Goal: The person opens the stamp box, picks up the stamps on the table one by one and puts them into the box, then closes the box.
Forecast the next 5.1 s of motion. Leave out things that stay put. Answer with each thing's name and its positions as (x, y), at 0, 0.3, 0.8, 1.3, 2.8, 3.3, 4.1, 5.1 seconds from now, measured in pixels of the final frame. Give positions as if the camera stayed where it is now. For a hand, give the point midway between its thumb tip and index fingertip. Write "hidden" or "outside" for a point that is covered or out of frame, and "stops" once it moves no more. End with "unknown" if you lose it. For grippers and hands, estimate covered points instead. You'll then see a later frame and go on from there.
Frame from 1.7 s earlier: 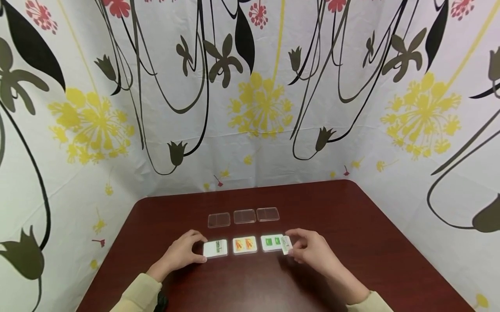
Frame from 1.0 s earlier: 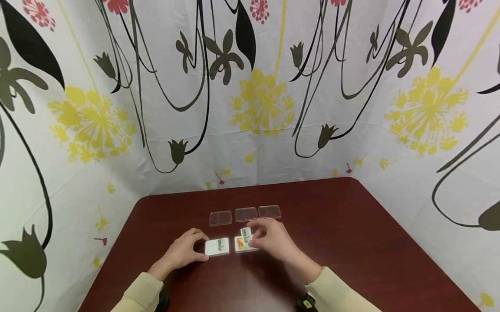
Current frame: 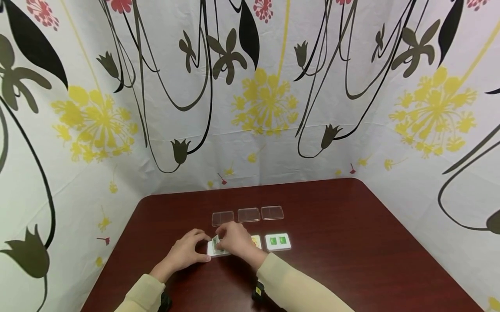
left hand: (216, 249) (216, 249) (216, 249) (216, 249) (216, 248) (216, 248) (216, 249) (220, 217)
right hand: (220, 240) (219, 241) (219, 240) (221, 239) (216, 247) (217, 247) (223, 233) (236, 215)

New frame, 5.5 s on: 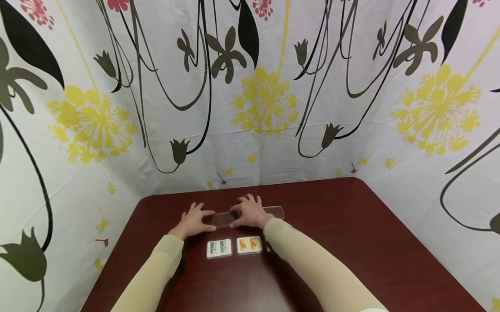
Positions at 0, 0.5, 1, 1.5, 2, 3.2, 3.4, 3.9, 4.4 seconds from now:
clear plastic box lid: (223, 219) (223, 220) (221, 220) (221, 226) (219, 239) (218, 247) stops
left hand: (219, 220) (220, 220) (219, 221) (217, 229) (216, 242) (215, 249) stops
right hand: (234, 218) (234, 219) (234, 220) (234, 227) (234, 240) (232, 247) stops

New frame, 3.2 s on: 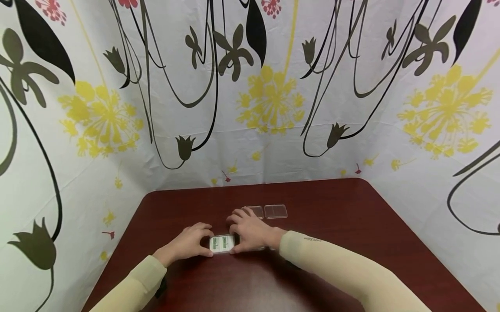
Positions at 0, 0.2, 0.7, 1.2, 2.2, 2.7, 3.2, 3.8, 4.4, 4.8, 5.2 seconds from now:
left hand: (219, 246) (219, 246) (219, 246) (219, 245) (224, 227) (242, 212) (249, 212) stops
right hand: (236, 244) (235, 244) (236, 247) (236, 248) (236, 227) (255, 212) (262, 212) stops

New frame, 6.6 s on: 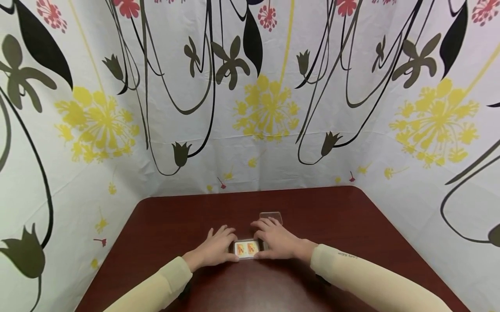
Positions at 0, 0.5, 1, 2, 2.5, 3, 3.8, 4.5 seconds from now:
left hand: (244, 250) (245, 251) (245, 251) (257, 217) (267, 216) stops
right hand: (259, 248) (259, 250) (259, 251) (270, 223) (282, 216) stops

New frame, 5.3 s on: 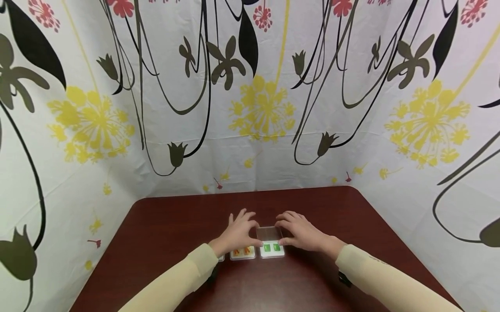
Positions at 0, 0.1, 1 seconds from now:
clear plastic box lid: (270, 234) (270, 237) (271, 249)
left hand: (266, 238) (266, 241) (269, 252)
right hand: (281, 236) (281, 238) (283, 249)

